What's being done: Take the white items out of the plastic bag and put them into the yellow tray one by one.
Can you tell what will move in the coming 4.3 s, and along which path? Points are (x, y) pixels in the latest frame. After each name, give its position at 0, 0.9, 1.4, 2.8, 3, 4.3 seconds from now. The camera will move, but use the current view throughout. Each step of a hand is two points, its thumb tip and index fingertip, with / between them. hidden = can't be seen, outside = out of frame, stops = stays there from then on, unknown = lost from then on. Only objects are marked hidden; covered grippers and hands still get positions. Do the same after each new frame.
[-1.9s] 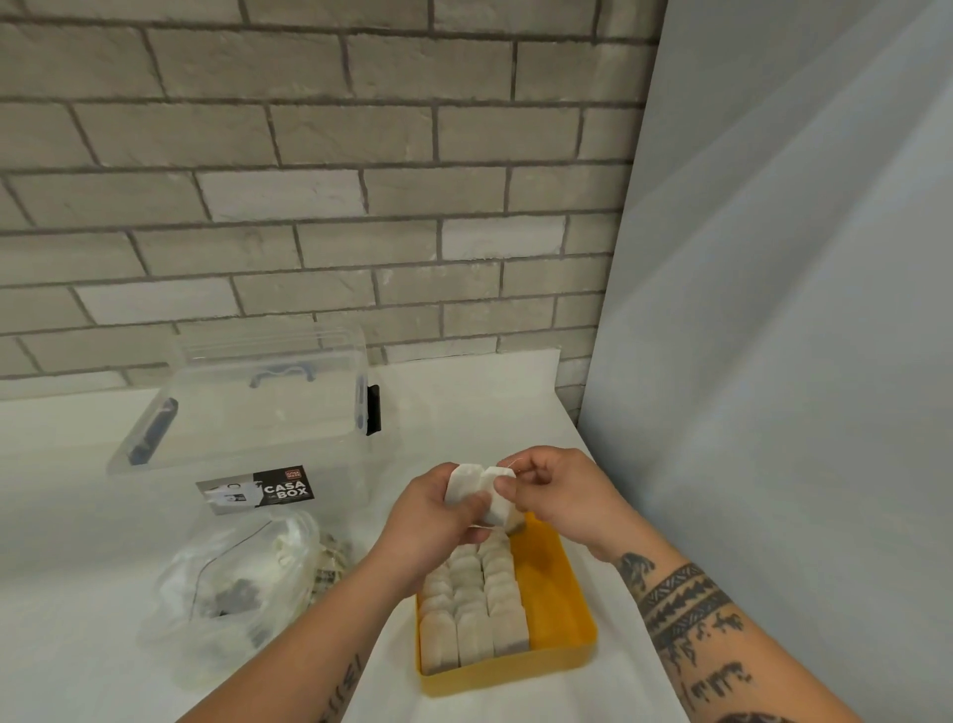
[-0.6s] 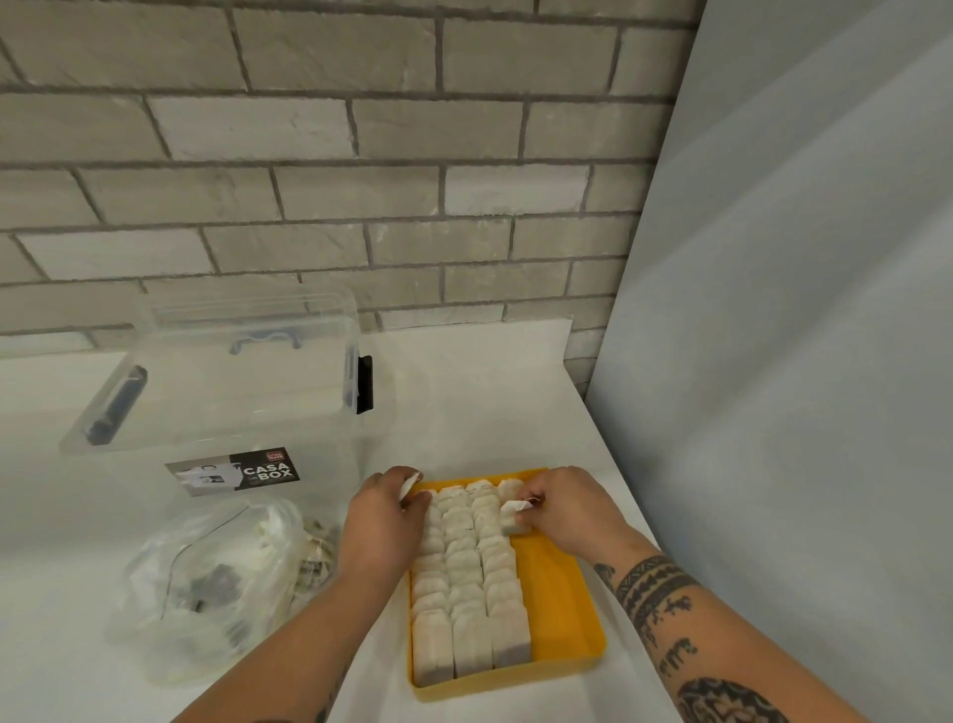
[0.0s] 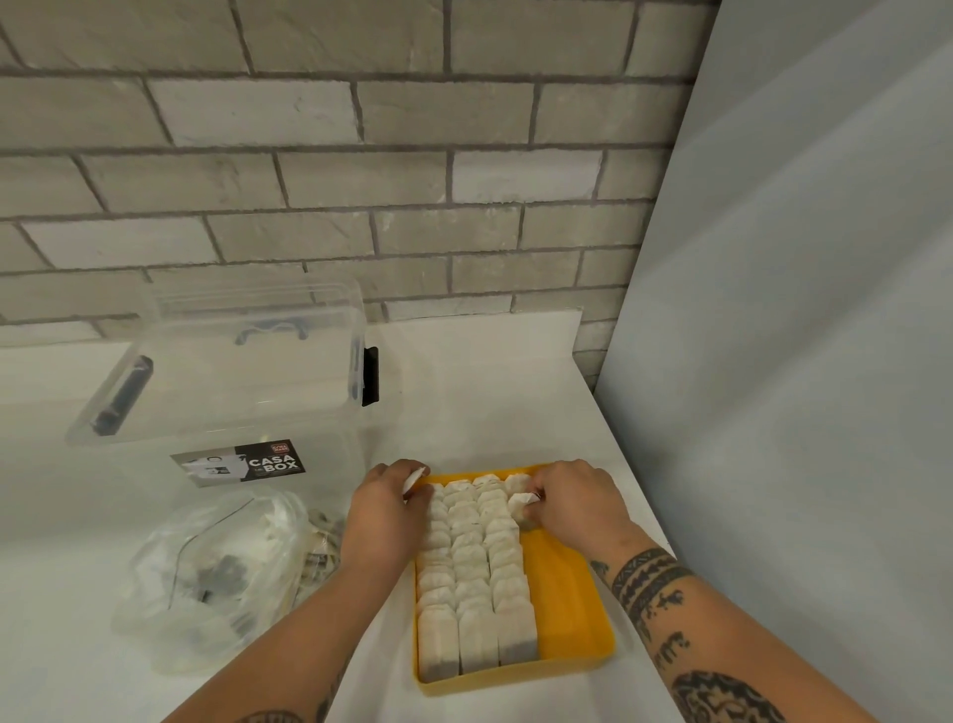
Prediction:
white tea bag: (414, 480) (482, 464) (532, 491) (530, 513) stops
left hand: (422, 486)/(424, 469) (520, 489)/(484, 435) (535, 492)/(532, 501) (419, 489)/(427, 464) (421, 483)/(421, 453) (251, 579)/(270, 547)
right hand: (524, 497)/(530, 494) (508, 466)/(502, 438) (538, 478)/(539, 485) (532, 492)/(538, 475) (537, 499)/(538, 487) (280, 538)/(325, 488)

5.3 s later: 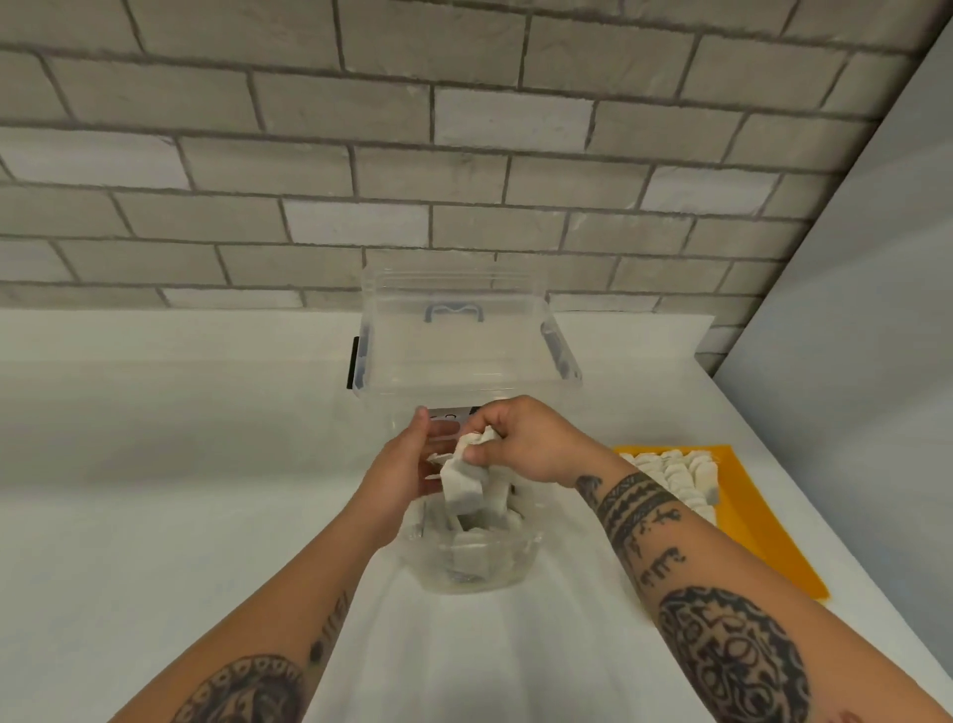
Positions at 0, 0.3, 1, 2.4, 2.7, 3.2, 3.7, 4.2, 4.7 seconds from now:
bunch of white tea bags: (466, 474) (451, 465) (421, 461) (416, 461) (482, 444) (647, 433) (725, 401) (647, 430) (649, 435)
white tea bag: hidden hidden hidden hidden hidden hidden (777, 401) (738, 487) (717, 496)
left hand: (422, 407)/(462, 429) (466, 442)/(480, 443) (434, 452)/(439, 448) (430, 454)/(430, 446) (495, 435)/(501, 419) (684, 430)/(664, 424) (767, 398)/(746, 390) (676, 428)/(660, 425) (674, 433)/(665, 435)
right hand: (463, 455)/(463, 445) (441, 449)/(442, 426) (441, 463)/(451, 431) (466, 492)/(487, 496) (535, 450)/(551, 449) (691, 440)/(688, 432) (767, 401)/(775, 392) (741, 480)/(739, 478) (719, 483)/(711, 476)

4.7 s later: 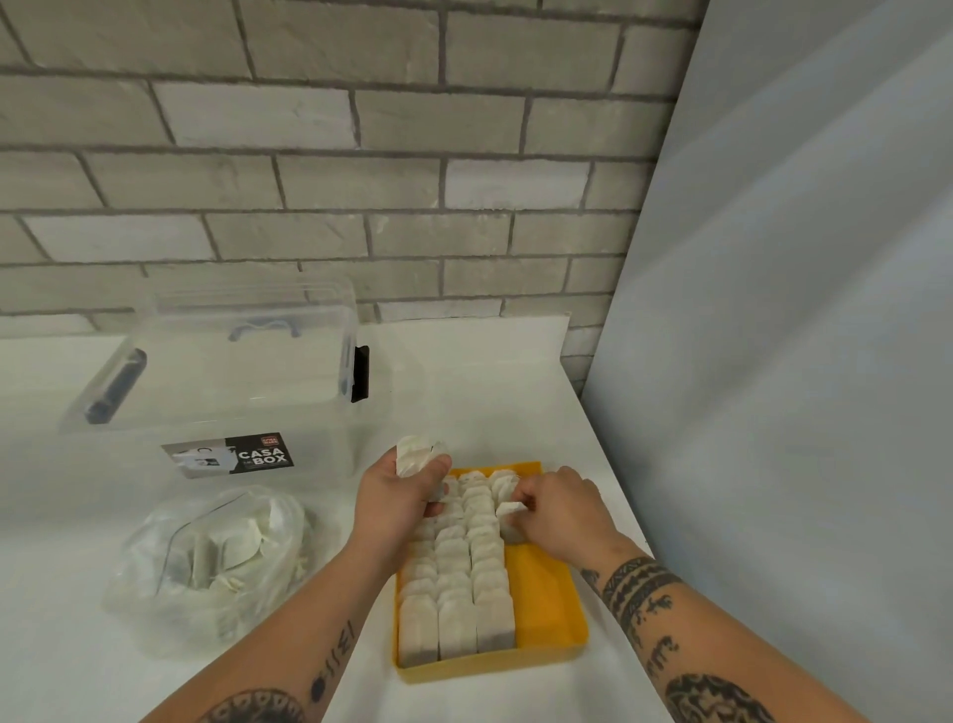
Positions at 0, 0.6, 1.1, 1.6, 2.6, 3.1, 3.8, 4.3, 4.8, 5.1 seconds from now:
bunch of white tea bags: (420, 459) (420, 459) (420, 452) (475, 469) (435, 461) (435, 461) (437, 461) (491, 472) (497, 478) (486, 470)
white tea bag: hidden hidden hidden (517, 475) (522, 530) (520, 535) (515, 530) (524, 537) hidden hidden
left hand: (447, 456)/(440, 458) (447, 455)/(440, 458) (442, 448)/(439, 443) (507, 469)/(506, 463) (460, 462)/(460, 463) (458, 462)/(458, 463) (461, 464)/(461, 464) (508, 478)/(515, 464) (535, 492)/(525, 476) (524, 481)/(515, 473)
right hand: (510, 506)/(510, 498) (520, 518)/(532, 518) (517, 502)/(529, 514) (518, 463)/(523, 473) (521, 524)/(523, 521) (520, 511)/(519, 473) (522, 536)/(518, 535) (516, 491)/(528, 475) (544, 477)/(546, 480) (536, 502)/(549, 507)

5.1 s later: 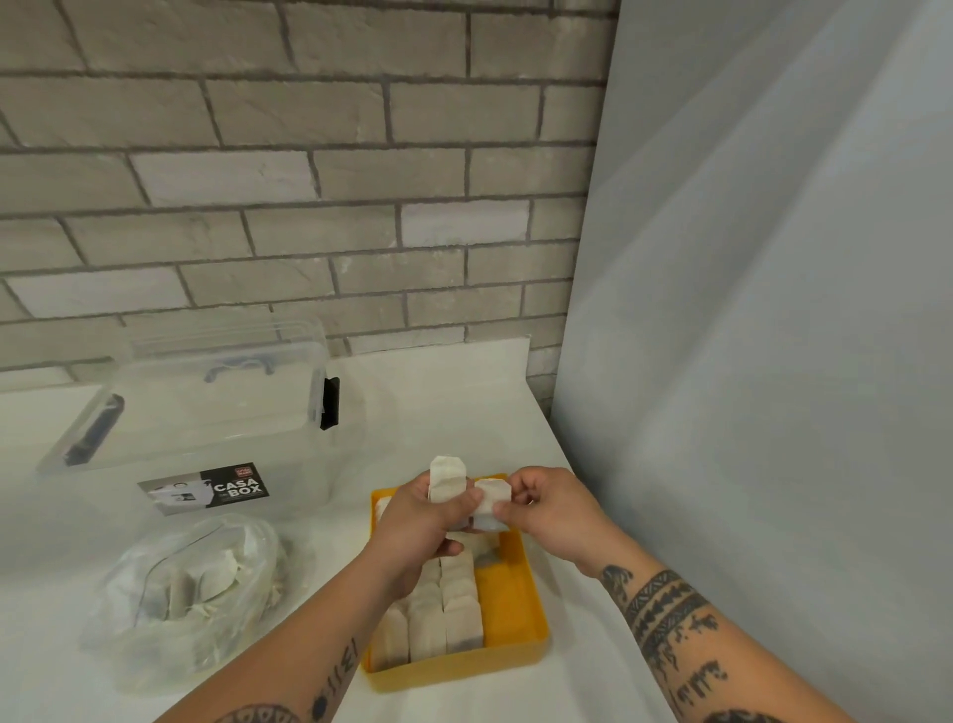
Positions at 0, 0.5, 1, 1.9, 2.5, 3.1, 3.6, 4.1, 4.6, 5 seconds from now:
bunch of white tea bags: (447, 480) (398, 503) (395, 500) (394, 501) (429, 491) (452, 486) (426, 461) (397, 493) stops
white tea bag: (490, 504) (480, 552) (487, 561) (483, 550) (487, 550) (487, 550) (487, 550) hidden hidden hidden
white tea bag: hidden hidden hidden hidden hidden (484, 496) (472, 479) (487, 549) (485, 558) (486, 562)
left hand: (481, 487)/(475, 482) (422, 508)/(416, 507) (417, 508)/(413, 507) (419, 507)/(413, 506) (428, 492)/(450, 489) (497, 501)/(476, 476) (462, 464)/(464, 468) (424, 497)/(423, 503) stops
right hand: (494, 506)/(505, 510) (491, 545)/(480, 536) (488, 545)/(483, 532) (480, 528)/(490, 518) (478, 496)/(481, 492) (483, 481)/(485, 492) (475, 483)/(477, 475) (507, 545)/(497, 542) (487, 553)/(488, 516) (484, 573)/(491, 517)

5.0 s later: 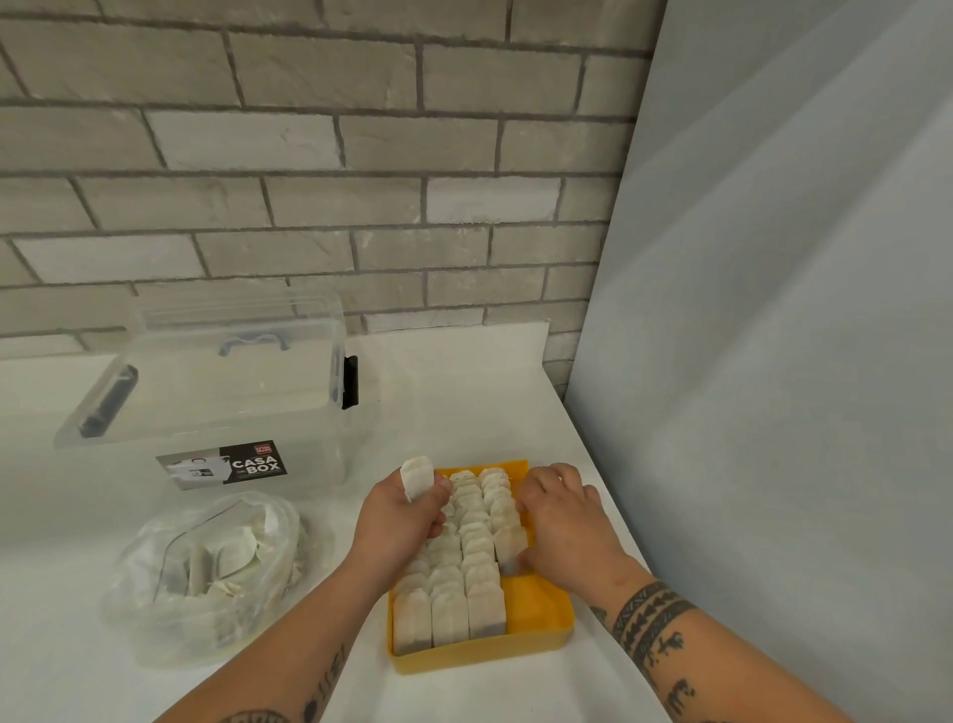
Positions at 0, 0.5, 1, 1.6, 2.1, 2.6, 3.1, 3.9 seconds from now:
bunch of white tea bags: (417, 477) (416, 476) (471, 489) hidden hidden hidden hidden hidden
white tea bag: hidden hidden hidden (513, 488) (514, 465) (514, 479) (517, 556) (512, 559)
white tea bag: hidden hidden hidden (478, 497) (458, 467) (463, 478) (434, 504) (431, 503)
left hand: (445, 482)/(443, 488) (443, 483)/(443, 489) (474, 488)/(491, 484) (514, 482)/(514, 482) (491, 444)/(498, 456) (499, 468)/(498, 473) (462, 498)/(457, 502) (460, 497)/(455, 501)
right hand: (507, 558)/(514, 503) (496, 552)/(518, 505) (514, 486)/(508, 477) (514, 458)/(516, 467) (513, 436)/(519, 452) (511, 477)/(518, 478) (523, 545)/(513, 535) (507, 562)/(524, 485)

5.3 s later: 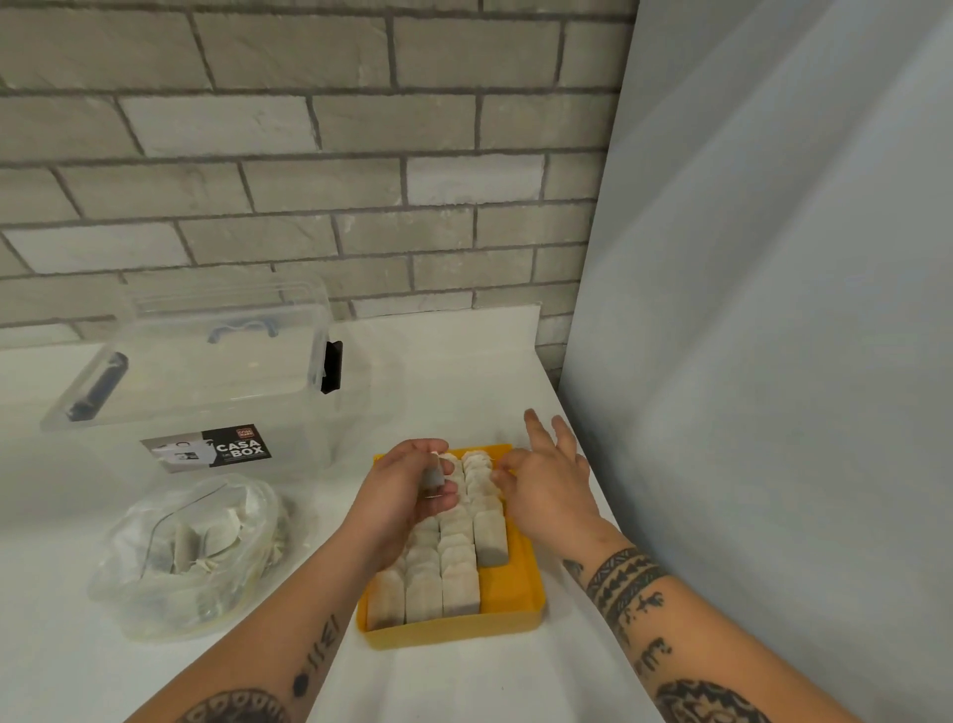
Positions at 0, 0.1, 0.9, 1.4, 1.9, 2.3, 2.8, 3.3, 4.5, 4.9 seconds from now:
white tea bag: (433, 473) (446, 472) (494, 477) (499, 479) (502, 505) (493, 559) (495, 559) (491, 559) (487, 559) hidden
left hand: (430, 459)/(448, 449) (439, 461)/(460, 443) (482, 461)/(489, 464) (487, 466)/(491, 466) (429, 474)/(436, 469) (379, 510)/(386, 487) (377, 505)/(384, 492) (385, 501)/(381, 486) (385, 504)/(380, 485) (352, 490)/(368, 477)
right hand: (493, 466)/(493, 471) (490, 460)/(486, 459) (497, 466)/(503, 454) (495, 474)/(503, 483) (499, 500)/(503, 497) (495, 533)/(488, 528) (491, 529)/(482, 502) (484, 552)/(501, 549) (476, 552)/(498, 546) (379, 511)/(388, 509)

